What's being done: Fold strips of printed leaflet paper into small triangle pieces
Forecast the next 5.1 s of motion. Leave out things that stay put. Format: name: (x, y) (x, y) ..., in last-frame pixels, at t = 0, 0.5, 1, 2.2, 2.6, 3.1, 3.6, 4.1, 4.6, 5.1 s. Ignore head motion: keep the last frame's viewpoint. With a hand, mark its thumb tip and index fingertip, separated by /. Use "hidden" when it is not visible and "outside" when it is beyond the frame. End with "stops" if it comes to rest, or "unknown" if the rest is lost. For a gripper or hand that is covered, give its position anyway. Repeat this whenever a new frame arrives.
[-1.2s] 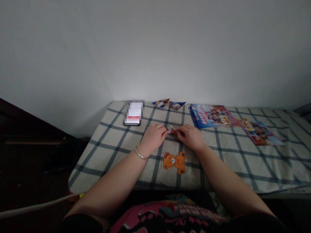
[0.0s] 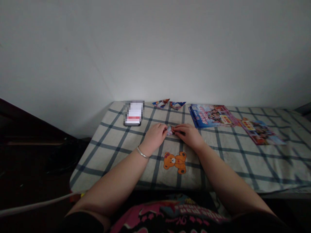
left hand: (168, 131)/(167, 130) (169, 133)/(169, 130) (166, 132)/(169, 131) (166, 133)/(169, 131) (167, 133)/(171, 128) stops
right hand: (175, 133)/(172, 131) (175, 132)/(172, 131) (176, 132)/(172, 131) (176, 131)/(172, 129) (176, 129)/(174, 130) (177, 130)/(175, 129) (176, 133)/(173, 134) (176, 135)/(173, 133) (178, 134)/(175, 133) (184, 130)/(183, 132)

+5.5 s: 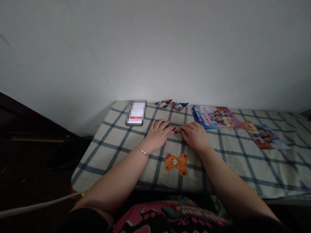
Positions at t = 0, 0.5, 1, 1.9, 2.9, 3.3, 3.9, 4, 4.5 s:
folded printed leaflet paper piece: (175, 131) (174, 131) (174, 131) (173, 132) (171, 129) stops
left hand: (169, 134)/(174, 128) (171, 135)/(174, 130) (171, 131)/(171, 130) (169, 130)/(169, 131) (164, 124)/(166, 123) (166, 125)/(166, 119) (166, 127)/(169, 121) (167, 127)/(170, 123) (166, 127)/(166, 125)
right hand: (183, 131)/(180, 129) (177, 135)/(176, 132) (178, 132)/(176, 131) (179, 132)/(178, 133) (178, 132)/(177, 133) (175, 134)/(174, 132) (171, 132)/(167, 130) (173, 131)/(168, 130) (171, 134)/(166, 128)

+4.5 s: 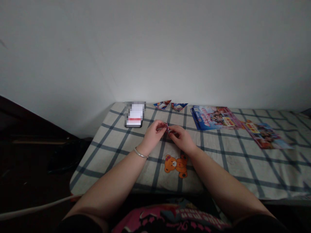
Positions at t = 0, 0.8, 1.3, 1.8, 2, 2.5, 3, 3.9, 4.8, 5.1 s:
folded printed leaflet paper piece: (168, 129) (169, 129) (171, 130) (172, 134) (172, 135) (171, 135) (172, 133) (171, 135) stops
left hand: (166, 128)/(165, 126) (168, 130)/(166, 126) (168, 131)/(169, 126) (167, 135)/(172, 131) (166, 136)/(172, 134) (165, 137)/(170, 135) (166, 136)/(171, 133) (167, 138)/(170, 138) (167, 134)/(168, 131) (167, 135)/(169, 131)
right hand: (171, 135)/(165, 129) (171, 135)/(166, 128) (175, 132)/(170, 128) (177, 131)/(170, 130) (177, 133)/(170, 130) (175, 134)/(170, 132) (177, 131)/(175, 126) (173, 135)/(172, 132) (171, 138)/(171, 133) (171, 138)/(171, 133)

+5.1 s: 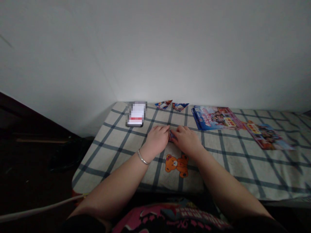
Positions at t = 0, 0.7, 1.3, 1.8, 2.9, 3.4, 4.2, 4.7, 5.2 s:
folded printed leaflet paper piece: (172, 135) (171, 134) (172, 131) (172, 135) (173, 129) stops
left hand: (168, 135)/(170, 131) (167, 134)/(167, 129) (169, 132)/(171, 128) (170, 131)/(167, 137) (170, 131)/(168, 137) (168, 129)/(167, 136) (169, 131)/(170, 131) stops
right hand: (172, 138)/(172, 133) (171, 139)/(175, 133) (172, 135)/(175, 135) (173, 132)/(175, 139) (175, 130)/(176, 134) (174, 132)/(174, 133) (174, 131)/(173, 131) (173, 133)/(173, 132) (173, 132)/(173, 133)

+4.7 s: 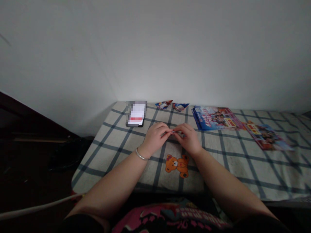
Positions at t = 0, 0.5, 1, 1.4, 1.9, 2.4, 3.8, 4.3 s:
left hand: (171, 132)/(171, 133) (171, 132)/(172, 132) (168, 130)/(170, 130) (167, 132)/(170, 131) (167, 131)/(169, 131) (167, 131)/(165, 132) (167, 131)/(169, 130) (164, 129)/(168, 129)
right hand: (173, 133)/(173, 133) (173, 132)/(173, 134) (175, 131)/(176, 133) (175, 132)/(175, 132) (176, 130)/(177, 130) (182, 131)/(179, 128) (180, 132)/(171, 133) (172, 138)/(170, 133)

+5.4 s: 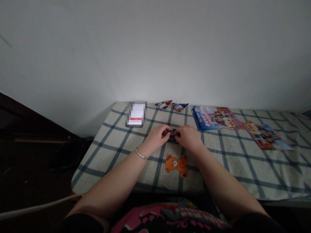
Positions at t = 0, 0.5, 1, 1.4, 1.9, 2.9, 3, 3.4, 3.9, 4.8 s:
left hand: (169, 134)/(171, 132) (169, 133)/(171, 133) (168, 131)/(170, 132) (167, 131)/(169, 132) (167, 131)/(169, 132) (165, 129)/(167, 130) (164, 129)/(167, 129) (171, 135)/(167, 131) (169, 133)/(165, 132) (169, 132)/(167, 131)
right hand: (176, 135)/(175, 136) (177, 134)/(176, 135) (172, 134)/(170, 134) (176, 134)/(177, 135) (179, 133)/(178, 136) (183, 132)/(177, 128) (182, 132)/(176, 129) (176, 135)/(178, 134) (176, 133)/(179, 132) (173, 133)/(173, 130)

